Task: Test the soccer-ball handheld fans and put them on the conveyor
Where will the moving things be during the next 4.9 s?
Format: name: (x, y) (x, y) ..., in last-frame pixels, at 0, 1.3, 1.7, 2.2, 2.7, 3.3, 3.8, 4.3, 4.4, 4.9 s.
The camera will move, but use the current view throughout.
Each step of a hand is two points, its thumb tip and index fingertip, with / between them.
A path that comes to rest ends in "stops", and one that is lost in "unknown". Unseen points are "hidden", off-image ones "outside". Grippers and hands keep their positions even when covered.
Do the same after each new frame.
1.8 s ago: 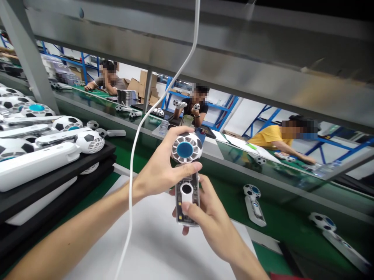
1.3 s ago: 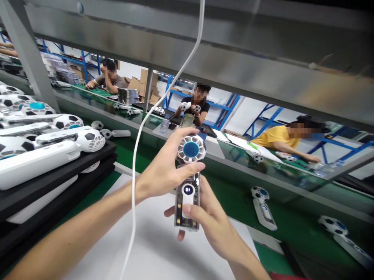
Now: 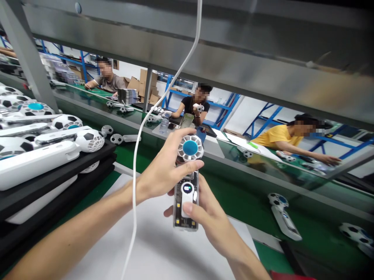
soccer-ball handheld fan: (188, 182) (283, 180) (219, 180) (230, 191) (248, 206) (262, 204) stops
soccer-ball handheld fan: (124, 139) (124, 139) (124, 139) (162, 148) (171, 154) (211, 164) (222, 174) (197, 173) (198, 173) (199, 183)
left hand: (202, 162)/(196, 131) (142, 148)/(138, 141) (141, 151)/(137, 142) (142, 154)/(139, 143) (151, 159)/(151, 151) (165, 148)/(164, 148) (179, 138)/(180, 145) (187, 148)/(188, 149) (187, 149)/(188, 149) (204, 164)/(195, 134)
right hand: (183, 198)/(181, 172) (233, 170)/(240, 166) (208, 177)/(211, 176) (214, 180)/(217, 183) (217, 177)/(217, 175) (205, 178)/(204, 169) (184, 192)/(182, 165) (189, 196)/(185, 165) (189, 196)/(185, 164) (186, 201)/(185, 169)

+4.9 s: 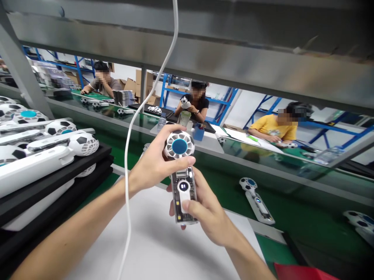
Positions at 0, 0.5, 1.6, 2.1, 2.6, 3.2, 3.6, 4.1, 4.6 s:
soccer-ball handheld fan: (182, 178) (178, 180) (192, 210) (244, 195) (279, 184) (205, 181) (266, 208) stops
soccer-ball handheld fan: (146, 148) (146, 148) (146, 148) (146, 148) (168, 162) (166, 166) (189, 162) hidden (168, 177)
left hand: (195, 160)/(186, 130) (194, 157)/(186, 131) (199, 161)/(205, 151) (177, 176)/(178, 171) (172, 176)/(171, 166) (171, 169)/(169, 163) (197, 176)/(188, 142) (187, 152)/(181, 129) (190, 155)/(183, 143)
right hand: (180, 198)/(179, 167) (178, 200)/(177, 168) (179, 203)/(178, 193) unknown

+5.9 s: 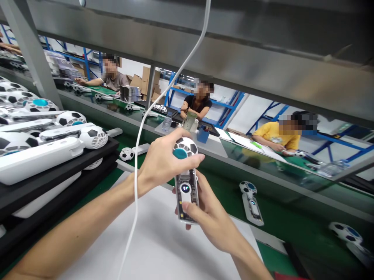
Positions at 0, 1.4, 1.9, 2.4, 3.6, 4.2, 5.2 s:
soccer-ball handheld fan: (186, 180) hidden hidden (217, 180) (264, 211) stops
soccer-ball handheld fan: (133, 152) hidden (160, 157) (172, 160) (188, 170) (188, 174) (188, 177)
left hand: (203, 157)/(193, 144) (176, 144)/(174, 145) (159, 161)/(155, 155) (176, 145)/(174, 146) (183, 152)/(194, 153) (180, 154)/(191, 160) (179, 153)/(189, 159)

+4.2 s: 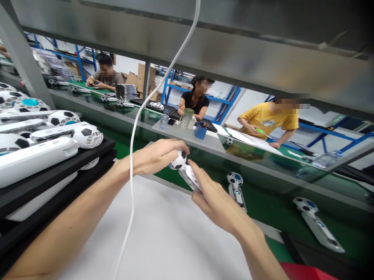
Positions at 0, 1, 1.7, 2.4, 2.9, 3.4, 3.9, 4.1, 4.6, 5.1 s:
soccer-ball handheld fan: (186, 170) (186, 173) (210, 164) (264, 157) (235, 170) (220, 176) (211, 180) (278, 207) stops
soccer-ball handheld fan: (124, 140) (124, 140) (124, 140) (172, 159) (169, 154) (166, 152) (170, 157) (173, 159) (180, 167) (180, 169)
left hand: (177, 151)/(188, 155) (175, 149)/(186, 155) (172, 130)/(176, 131) (172, 167)/(176, 161) (181, 131)/(175, 137) (174, 124)/(173, 133) (184, 131)/(178, 139) (184, 131)/(180, 140) (182, 130)/(185, 139) (193, 151)/(191, 151)
right hand: (199, 191)/(187, 162) (197, 199)/(185, 163) (210, 182)/(205, 154) (243, 180)/(247, 153) unknown

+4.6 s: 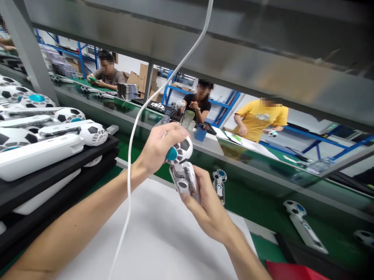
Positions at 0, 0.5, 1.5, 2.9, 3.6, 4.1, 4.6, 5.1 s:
soccer-ball handheld fan: (182, 167) (182, 169) (175, 181) (189, 212) (209, 182) (216, 173) (208, 177) (241, 184)
soccer-ball handheld fan: (112, 131) (112, 131) (112, 131) (112, 131) (144, 145) (153, 142) (184, 149) (187, 166)
left hand: (188, 131)/(190, 141) (197, 152)/(194, 152) (200, 133)/(190, 160) (222, 182)/(217, 167) (153, 151)/(149, 145) (159, 146)/(155, 142) (191, 145)/(186, 138) (194, 147)/(193, 146)
right hand: (186, 192)/(185, 167) (186, 194)/(181, 171) (175, 209)/(176, 172) (180, 199)/(177, 200) unknown

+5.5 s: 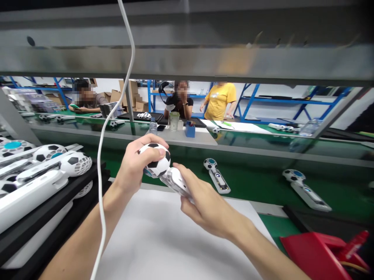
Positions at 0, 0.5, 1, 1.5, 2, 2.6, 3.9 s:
soccer-ball handheld fan: (168, 171) (169, 176) (168, 181) (164, 182) (165, 181) (164, 186) (165, 183)
left hand: (165, 151)/(166, 150) (174, 155)/(171, 156) (168, 159)/(169, 161) (166, 157)/(168, 160) (164, 156)/(168, 159) (164, 153)/(166, 158) (183, 158)/(169, 139)
right hand: (186, 197)/(171, 168) (187, 201)/(171, 175) (183, 208)/(166, 177) (177, 217)/(169, 171) (177, 211)/(166, 170) (174, 220)/(169, 172) (166, 213)/(161, 175)

